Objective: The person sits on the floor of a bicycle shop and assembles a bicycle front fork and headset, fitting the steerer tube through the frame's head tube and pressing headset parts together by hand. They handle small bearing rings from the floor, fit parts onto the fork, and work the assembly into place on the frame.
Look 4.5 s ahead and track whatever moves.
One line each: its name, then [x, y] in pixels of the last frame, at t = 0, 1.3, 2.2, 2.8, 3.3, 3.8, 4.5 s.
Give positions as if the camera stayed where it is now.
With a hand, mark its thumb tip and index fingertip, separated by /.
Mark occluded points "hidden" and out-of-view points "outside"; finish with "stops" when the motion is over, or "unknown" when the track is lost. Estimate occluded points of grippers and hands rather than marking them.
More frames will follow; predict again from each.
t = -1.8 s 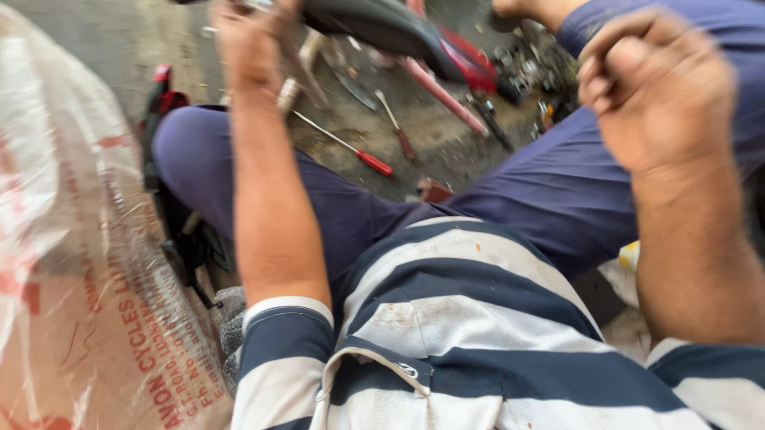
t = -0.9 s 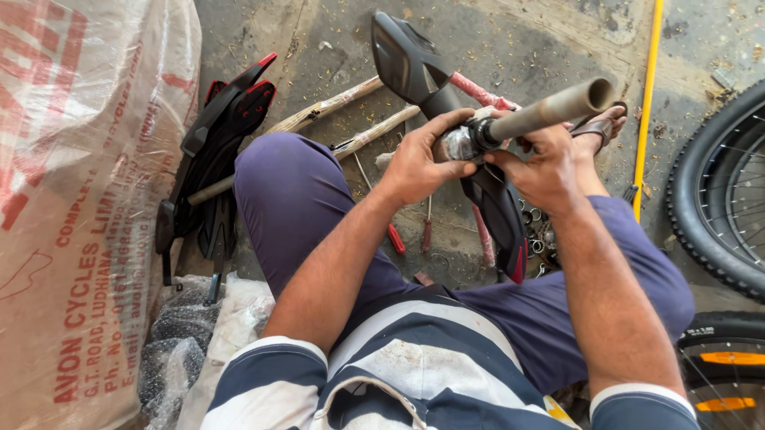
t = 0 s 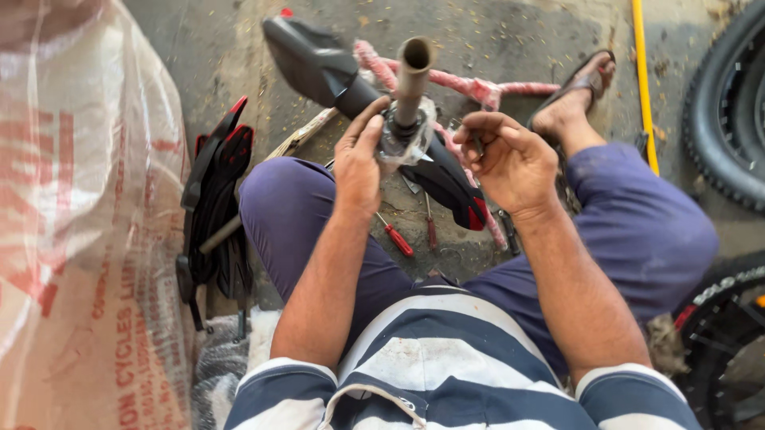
plastic-wrapped bicycle fork with steel steerer tube: [404, 129] [479, 200] [470, 194] [463, 200] [464, 201] [482, 217] [495, 220]
black mudguard with red tip: [368, 107] [407, 151] [382, 122] [384, 113] [408, 168] [362, 111] [362, 111]
long dark bolt: [477, 143] hidden hidden hidden hidden [443, 176] [473, 171]
left hand: [377, 121]/[390, 100] [425, 204]/[425, 183] [431, 182]/[442, 171] [429, 179]/[453, 162] [418, 144]/[421, 132] [428, 185]/[428, 169] [471, 158]/[472, 128]
right hand: [504, 136]/[475, 122] [562, 193]/[506, 167] [463, 210]/[479, 193] [454, 217]/[470, 189] [459, 217]/[474, 187] [497, 242]/[504, 188] [496, 157]/[493, 144]

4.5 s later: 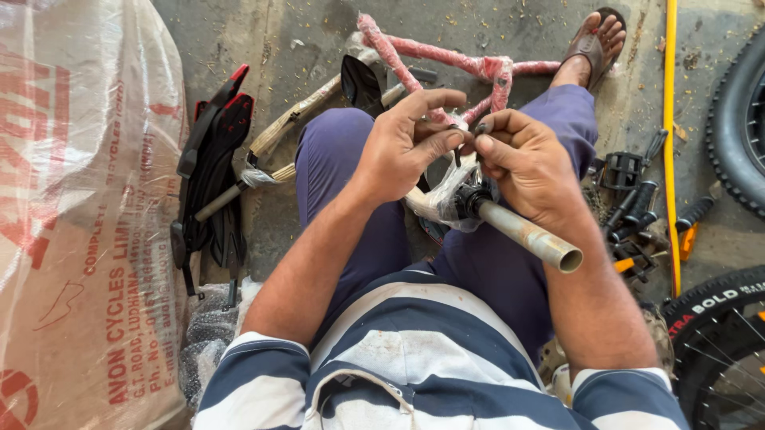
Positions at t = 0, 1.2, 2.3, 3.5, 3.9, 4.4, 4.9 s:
plastic-wrapped bicycle fork with steel steerer tube: [473, 201] [473, 201] [506, 250] [525, 257] stops
long dark bolt: [458, 150] hidden hidden hidden hidden [605, 193] [624, 350]
left hand: [456, 137]/[460, 105] [443, 146]/[440, 114] [508, 266]/[522, 248] [645, 124]/[627, 147] [653, 116]/[630, 139] [635, 178]/[623, 179] [640, 338]/[652, 343]
right hand: [482, 138]/[481, 124] [444, 151]/[456, 125] [609, 288]/[616, 291] outside outside outside outside

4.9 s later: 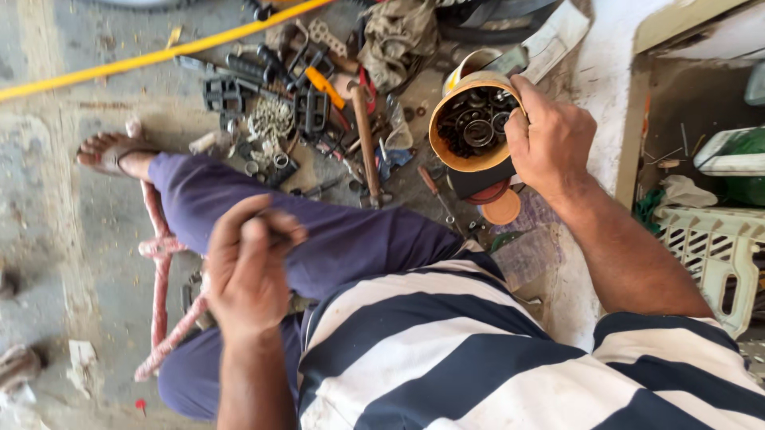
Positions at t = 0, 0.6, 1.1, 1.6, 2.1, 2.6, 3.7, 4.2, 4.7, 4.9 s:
orange tub of small metal parts: [476, 123] [441, 158] [439, 157] [454, 151] [439, 159] [410, 163] [296, 160] hidden hidden hidden
long dark bolt: [277, 234] hidden hidden [410, 170] [398, 176] [358, 161] [217, 228] [192, 266] [205, 266] [213, 264]
left hand: [255, 229]/[264, 206] [423, 178]/[426, 164] [423, 182]/[417, 178] [400, 182]/[393, 169] [401, 181]/[395, 173] [341, 155]/[349, 140] [223, 234]/[209, 198] [197, 270]/[182, 245] [204, 263]/[200, 235] [213, 266]/[211, 239]
right hand: [516, 110]/[516, 77] [484, 145]/[476, 109] [478, 132]/[471, 111] [496, 127]/[491, 106] [477, 134]/[472, 111] [451, 135]/[440, 114] [317, 148]/[307, 129] [302, 150]/[304, 126] [225, 264]/[193, 294] [234, 275]/[209, 299]

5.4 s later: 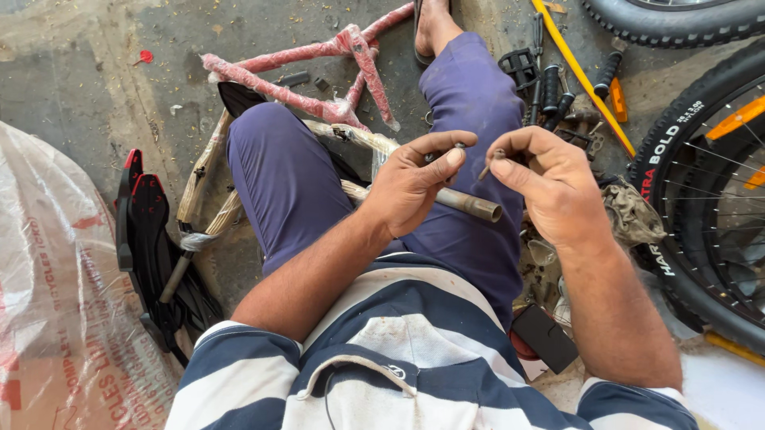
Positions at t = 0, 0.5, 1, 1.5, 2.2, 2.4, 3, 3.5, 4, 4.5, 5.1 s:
orange tub of small metal parts: hidden hidden hidden hidden hidden hidden [492, 193] [510, 199] [702, 423] outside outside
long dark bolt: [458, 149] [465, 168] [468, 174] [471, 174] [472, 175] [447, 171] [376, 158] [361, 142] [378, 81] [372, 92] [437, 139]
brownish steel bolt: [490, 165] [477, 169] [478, 173] [481, 175] [482, 176] [536, 172] hidden hidden hidden hidden hidden
left hand: [460, 154]/[473, 138] [464, 157]/[471, 140] [467, 162]/[474, 146] [469, 162]/[478, 147] [472, 162]/[480, 147] [440, 157]/[448, 146] [369, 144]/[380, 135] [355, 125]/[368, 123] [366, 54]/[379, 69] [366, 75]/[370, 86] [426, 137]/[421, 136]
right hand: [500, 161]/[496, 150] [482, 160]/[488, 140] [482, 164]/[491, 143] [488, 168]/[494, 145] [485, 169]/[492, 146] [539, 171]/[544, 148] [515, 190]/[519, 199] [506, 207]/[497, 218] outside outside outside

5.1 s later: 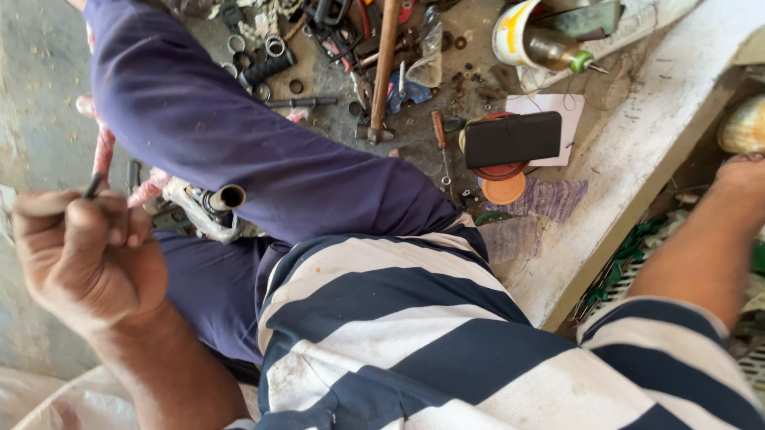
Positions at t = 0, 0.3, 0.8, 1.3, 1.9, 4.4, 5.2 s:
plastic-wrapped bicycle fork with steel steerer tube: [209, 205] [209, 205] [209, 205] [209, 205] [17, 321] outside [62, 279]
long dark bolt: [92, 188] [150, 194] [275, 193] [319, 127] [101, 144] hidden hidden
left hand: [77, 204]/[69, 211] [140, 196]/[151, 196] [276, 238]/[233, 209] [189, 236]/[156, 239] outside outside outside
right hand: [730, 147]/[736, 145] [596, 61]/[602, 53] [296, 173]/[292, 170] [321, 88]/[318, 72] [99, 132]/[59, 111] [81, 264]/[43, 251] [72, 305]/outside

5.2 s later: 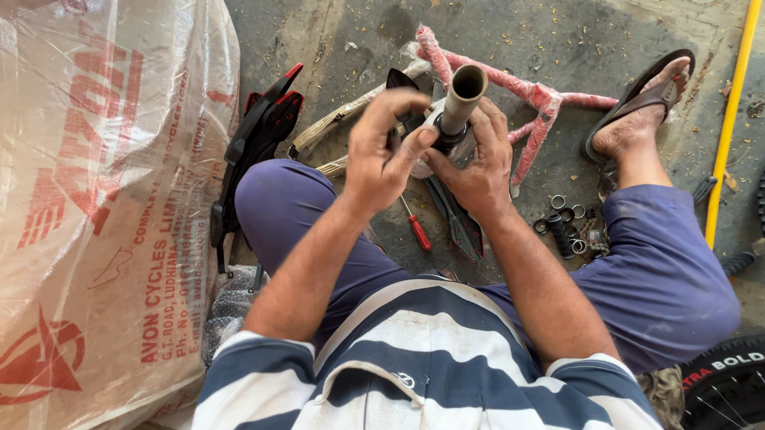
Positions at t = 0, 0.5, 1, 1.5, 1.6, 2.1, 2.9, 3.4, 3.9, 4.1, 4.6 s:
plastic-wrapped bicycle fork with steel steerer tube: [445, 129] [440, 127] [437, 128] [423, 132] [429, 129] [415, 121] [425, 116] [432, 120] [459, 127] [469, 130] [481, 132]
long dark bolt: hidden hidden hidden hidden hidden hidden [463, 143] [457, 135] [485, 148] [490, 153] hidden
left hand: [441, 133]/[427, 102] [450, 153]/[435, 109] [450, 156]/[430, 112] [439, 147]/[422, 117] [438, 148]/[423, 124] [434, 141]/[409, 116] [441, 132]/[414, 94] [449, 138]/[423, 107] [461, 161]/[440, 116] [468, 166]/[445, 116] [470, 170]/[450, 118]
right hand: [427, 149]/[459, 100] [432, 152]/[459, 138] [439, 171]/[457, 142] [476, 160]/[480, 153] [470, 181]/[470, 174] [469, 182]/[464, 178] [474, 155]/[480, 142] [463, 153]/[470, 138] [486, 161]/[489, 146] [496, 161]/[500, 147] [492, 159]/[491, 145]

